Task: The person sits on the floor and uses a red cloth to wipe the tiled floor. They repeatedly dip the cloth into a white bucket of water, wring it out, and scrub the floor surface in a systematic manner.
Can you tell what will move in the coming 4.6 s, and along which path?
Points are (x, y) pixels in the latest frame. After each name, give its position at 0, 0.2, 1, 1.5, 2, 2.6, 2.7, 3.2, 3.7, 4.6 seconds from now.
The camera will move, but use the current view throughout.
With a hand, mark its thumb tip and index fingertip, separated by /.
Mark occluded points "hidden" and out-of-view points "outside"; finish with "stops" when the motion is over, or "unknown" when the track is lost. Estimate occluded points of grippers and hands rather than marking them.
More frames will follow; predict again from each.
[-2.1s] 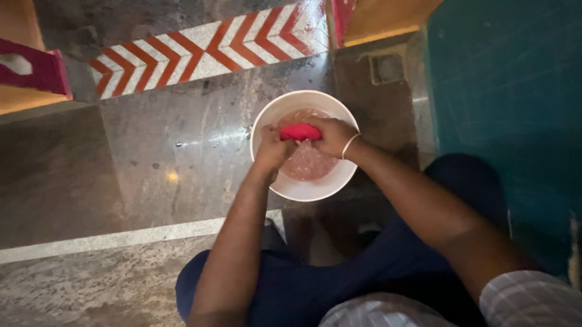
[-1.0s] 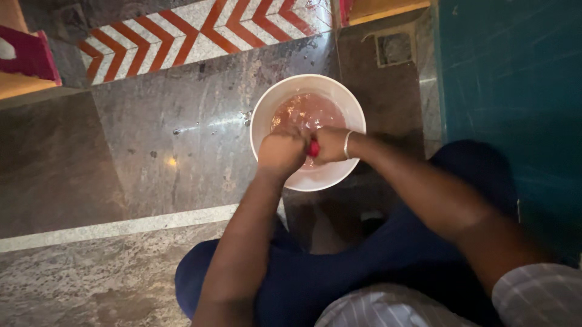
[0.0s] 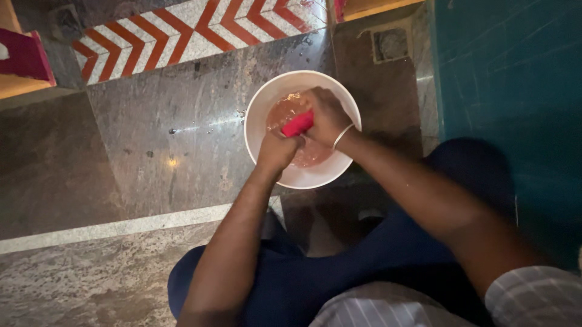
red cloth: (298, 124) (293, 108) (311, 119) (309, 120) (312, 116) (306, 140) (304, 152) hidden hidden (279, 117)
left hand: (302, 140)/(302, 129) (292, 132)/(291, 126) (301, 143)/(299, 101) (316, 130)/(295, 121) (281, 92)/(269, 72) (332, 100)/(347, 94) (340, 109)/(353, 107) (320, 94)/(326, 95) (317, 90)/(323, 88) (271, 116)/(275, 111)
right hand: (303, 130)/(304, 103) (306, 132)/(304, 101) (316, 89)/(313, 88) (315, 95)/(308, 97) (322, 96)/(339, 82) (297, 255)/(306, 206) (299, 256)/(307, 213) (292, 173)/(290, 170) (290, 159)/(292, 157) (282, 152)/(291, 152)

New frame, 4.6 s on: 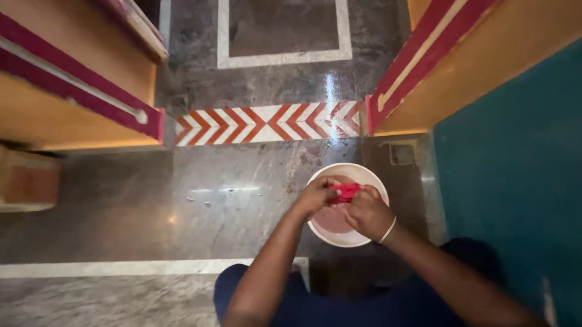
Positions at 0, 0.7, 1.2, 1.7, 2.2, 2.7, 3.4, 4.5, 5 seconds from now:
red cloth: (346, 193) outside hidden hidden hidden hidden hidden outside outside
right hand: (349, 216)/(355, 216) outside outside unknown

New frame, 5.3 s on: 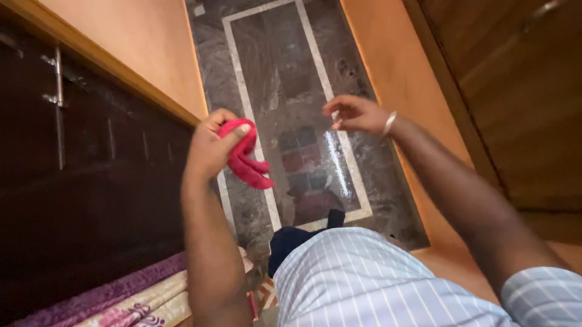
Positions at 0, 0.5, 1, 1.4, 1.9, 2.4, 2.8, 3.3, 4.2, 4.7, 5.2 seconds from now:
red cloth: (244, 154) (262, 120) (258, 77) outside (314, 110) (317, 109) (293, 66) (283, 39) (308, 22) (265, 108) (227, 61)
left hand: (244, 130)/(239, 131) (237, 56)/(233, 58) outside/(208, 1) outside (270, 80)/(269, 84) (276, 109)/(274, 95) (237, 39)/(241, 41) (268, 7)/(277, 6) (265, 1)/(265, 2) (218, 65)/(220, 67) (196, 77)/(194, 72)
right hand: (336, 127)/(324, 110) (286, 107)/(283, 101) (292, 59)/(293, 61) outside (362, 53)/(357, 60) (363, 74)/(365, 64) outside/(351, 3) (276, 3)/(277, 2) outside (267, 54)/(266, 54) (232, 46)/(223, 40)

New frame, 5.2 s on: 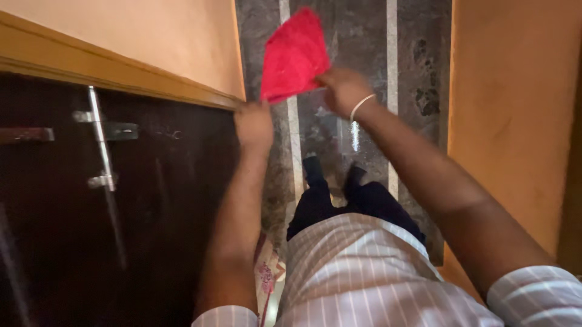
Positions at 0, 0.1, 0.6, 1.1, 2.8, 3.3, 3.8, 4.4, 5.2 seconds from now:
red cloth: (294, 58) (291, 80) (296, 96) (293, 99) (304, 76) (288, 79) (306, 80) (337, 79) (377, 79)
left hand: (266, 111)/(264, 102) (273, 141)/(273, 126) (302, 169)/(299, 168) (297, 115)/(294, 108) (306, 79)/(306, 71) (289, 82)/(282, 74) (315, 86)/(307, 81) (307, 81)/(301, 75) (305, 82)/(298, 76)
right hand: (328, 94)/(318, 81) (328, 133)/(318, 112) (337, 163)/(337, 159) (320, 136)/(327, 125) (321, 123)/(327, 117) (321, 123)/(327, 118) (321, 126)/(327, 120) (328, 81)/(338, 74) (371, 73)/(384, 71)

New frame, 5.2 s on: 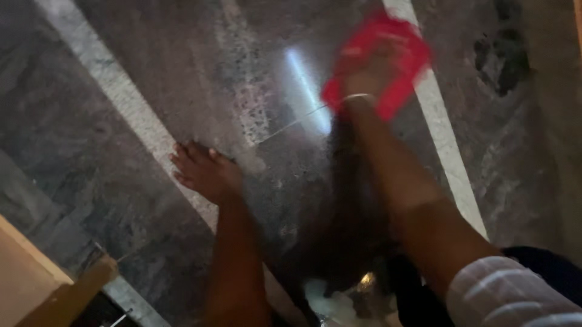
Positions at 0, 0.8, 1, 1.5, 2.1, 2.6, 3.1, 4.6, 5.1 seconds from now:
red cloth: (378, 67) (485, 191) (477, 170) (409, 11) (422, 13) (465, 12) (457, 111) (173, 249) (184, 300)
left hand: (210, 148)/(186, 142) (345, 117)/(310, 88) (379, 128)/(323, 86) (365, 135)/(312, 90) (368, 134)/(317, 86) (369, 130)/(316, 86) (375, 130)/(320, 87) (195, 236)/(165, 251) (175, 281)/(165, 309)
right hand: (352, 57)/(384, 38) (483, 169)/(507, 178) (483, 143)/(501, 165) (385, 26)/outside (388, 35)/(408, 1) outside (416, 110)/(437, 90) (418, 140)/(446, 139) (426, 137)/(452, 137)

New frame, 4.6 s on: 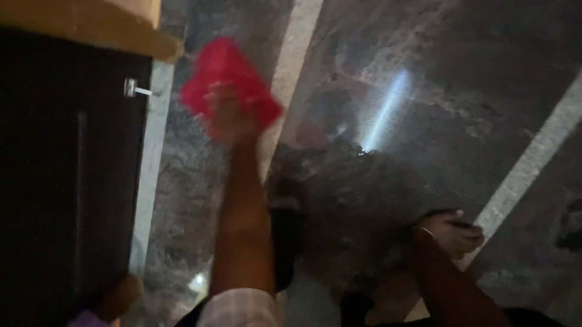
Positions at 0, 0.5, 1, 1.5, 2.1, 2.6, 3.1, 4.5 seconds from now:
red cloth: (229, 89) (185, 137) (248, 87) (258, 110) (311, 124) (343, 152) (427, 205) (453, 220)
left hand: (252, 97)/(222, 85) (195, 118)/(168, 129) (312, 104)/(290, 78) (271, 131)/(254, 111) (329, 155)/(326, 129) (240, 154)/(237, 141) (237, 146)/(221, 131) (238, 150)/(225, 137)
right hand: (464, 210)/(483, 232) (471, 214)/(488, 235) (471, 214)/(489, 237) (473, 212)/(490, 234) (466, 210)/(491, 228) (301, 149)/(326, 136) (397, 206)/(415, 196) (444, 200)/(471, 221)

